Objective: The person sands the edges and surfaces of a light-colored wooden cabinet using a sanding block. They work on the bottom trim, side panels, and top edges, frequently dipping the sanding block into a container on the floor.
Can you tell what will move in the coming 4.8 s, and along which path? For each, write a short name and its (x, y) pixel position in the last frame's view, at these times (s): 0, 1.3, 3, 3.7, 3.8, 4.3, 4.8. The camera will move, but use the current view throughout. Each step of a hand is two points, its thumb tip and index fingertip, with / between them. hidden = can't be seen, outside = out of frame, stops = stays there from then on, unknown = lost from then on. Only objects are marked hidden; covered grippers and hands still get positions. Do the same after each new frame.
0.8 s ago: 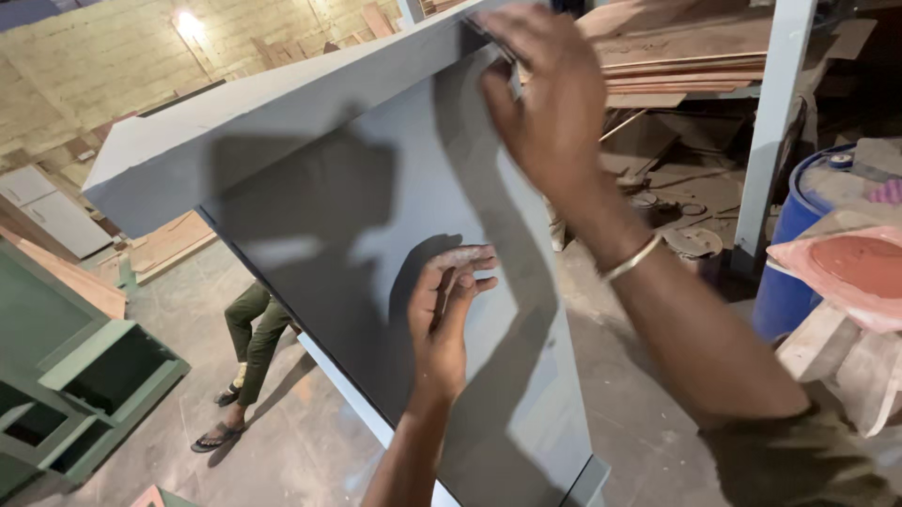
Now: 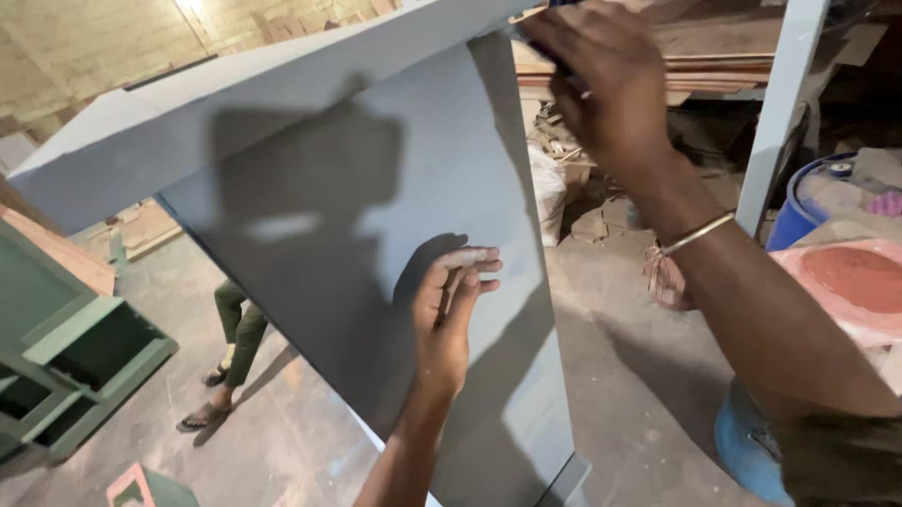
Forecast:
metal putty scraper with gray filler: (547, 49) (550, 125) (556, 84) (574, 93) (596, 97) (356, 225) (88, 258)
left hand: (475, 274)/(489, 259) (186, 209)/(63, 190) (443, 288)/(431, 274) (448, 296)/(437, 280) (446, 295)/(438, 280) (297, 324)/(274, 342) outside
right hand: (575, 49)/(545, 16) (560, 122)/(550, 110) (580, 47)/(565, 55) (612, 53)/(575, 45) (631, 60)/(595, 54) (379, 241)/(369, 223) (55, 271)/(121, 237)

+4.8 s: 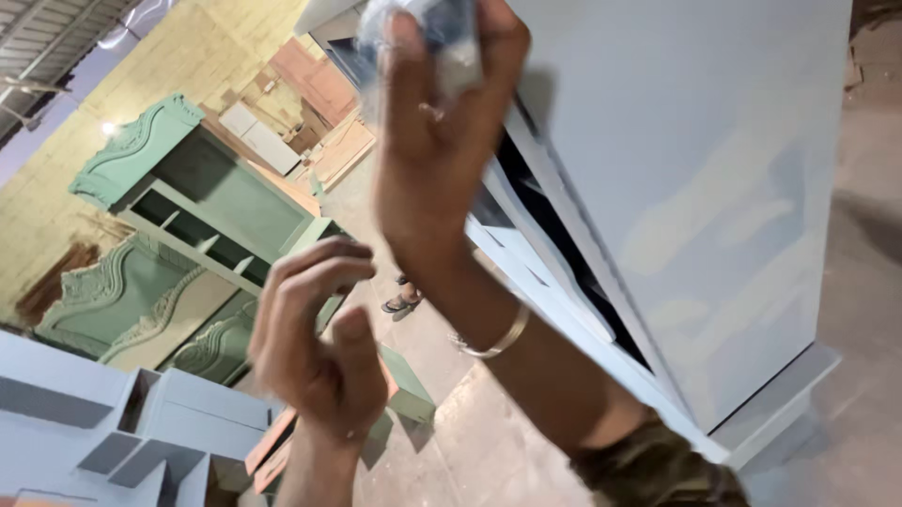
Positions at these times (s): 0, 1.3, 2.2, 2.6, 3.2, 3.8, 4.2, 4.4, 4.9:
metal putty scraper with gray filler: (423, 39) (536, 225) (496, 209) (475, 207) (460, 205) (437, 200) (427, 209) (426, 210) (475, 299)
left hand: (348, 294)/(360, 261) (556, 266)/(563, 257) (482, 235)/(506, 226) (462, 230)/(484, 225) (445, 228)/(462, 217) (423, 227)/(441, 216) (413, 232)/(432, 217) (412, 232)/(431, 218) (456, 293)/(496, 274)
right hand: (403, 54)/(445, 14) (575, 227)/(593, 160) (492, 66)/(471, 9) (462, 63)/(422, 15) (484, 67)/(460, 15) (461, 55)/(447, 1) (451, 60)/(417, 2) (476, 76)/(435, 25) (489, 287)/(430, 277)

